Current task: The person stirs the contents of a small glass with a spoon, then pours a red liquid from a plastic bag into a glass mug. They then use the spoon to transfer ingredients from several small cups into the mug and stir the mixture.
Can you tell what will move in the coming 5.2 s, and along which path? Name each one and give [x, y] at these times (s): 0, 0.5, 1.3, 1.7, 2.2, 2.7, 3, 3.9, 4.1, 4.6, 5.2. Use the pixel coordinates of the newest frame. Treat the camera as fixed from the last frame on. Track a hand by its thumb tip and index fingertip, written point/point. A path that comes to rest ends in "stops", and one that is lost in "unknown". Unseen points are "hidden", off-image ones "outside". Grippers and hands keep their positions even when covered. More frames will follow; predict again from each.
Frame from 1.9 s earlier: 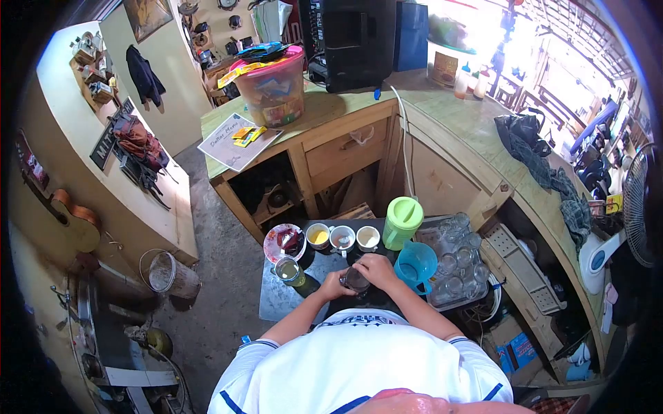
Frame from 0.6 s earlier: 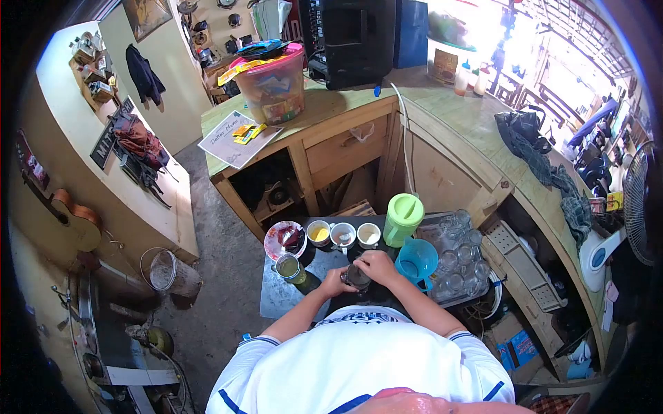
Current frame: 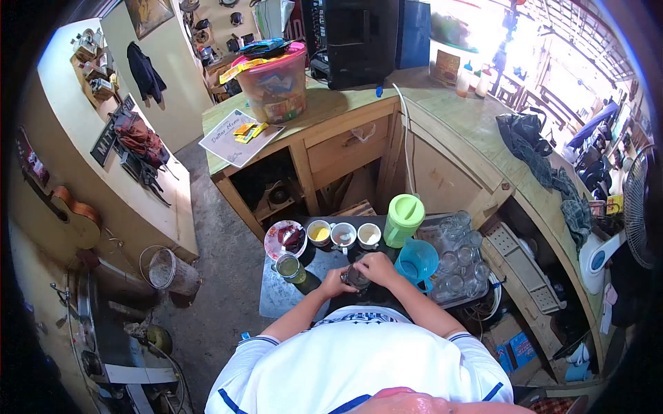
right hand: [355, 266]/[360, 266] [356, 262]/[358, 262] [354, 267]/[359, 266] [357, 269]/[362, 268] [357, 264]/[360, 263] [357, 265]/[362, 264] [357, 268]/[362, 266] [357, 268]/[362, 268] [357, 269]/[363, 267] [354, 280]/[355, 275] [353, 279]/[353, 271]

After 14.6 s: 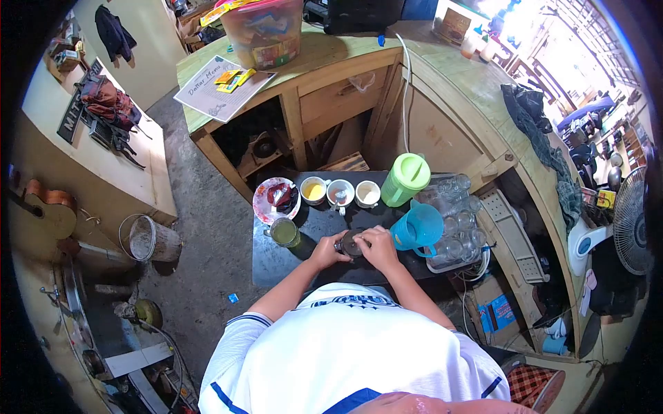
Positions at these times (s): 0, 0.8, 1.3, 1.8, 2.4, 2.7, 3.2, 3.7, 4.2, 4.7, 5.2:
metal spoon: hidden hidden hidden hidden [372, 238] [379, 242] [373, 243] [372, 245] [373, 245] [373, 246] [400, 221]
right hand: [357, 243]/[358, 244] [359, 236]/[359, 234] [358, 234]/[360, 234] [359, 236]/[361, 235] [383, 243]/[383, 239] [392, 251]/[391, 245] [386, 254]/[386, 248] [384, 257]/[382, 251] [384, 258]/[383, 251] [384, 257]/[384, 251] [427, 227]/[425, 218]

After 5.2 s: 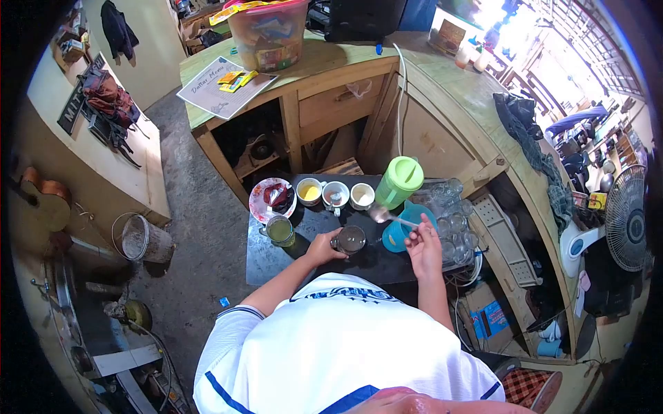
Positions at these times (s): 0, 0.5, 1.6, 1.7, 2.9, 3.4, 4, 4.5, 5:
glass mug of brown drink: [350, 240] [342, 245] [275, 258] stops
metal spoon: [395, 218] [417, 192] [421, 195] [420, 194] hidden [460, 165] [453, 173] [451, 171] hidden
empty clear glass mug: hidden hidden hidden hidden hidden hidden [443, 195] [444, 193] [465, 190]
left hand: [346, 258]/[343, 229] [339, 263]/[337, 235] [274, 275]/[268, 259] [274, 274]/[267, 258] [313, 268]/[323, 255] [304, 272]/[311, 258] [318, 271]/[323, 256] [310, 272]/[313, 258] [315, 266]/[314, 246]
right hand: [421, 225]/[419, 216] [425, 215]/[424, 211] [419, 224]/[422, 217] [419, 224]/[422, 217] [470, 207]/[471, 213] [441, 183]/[463, 179] [436, 192]/[453, 184] [436, 193]/[451, 187] [463, 202]/[486, 197]

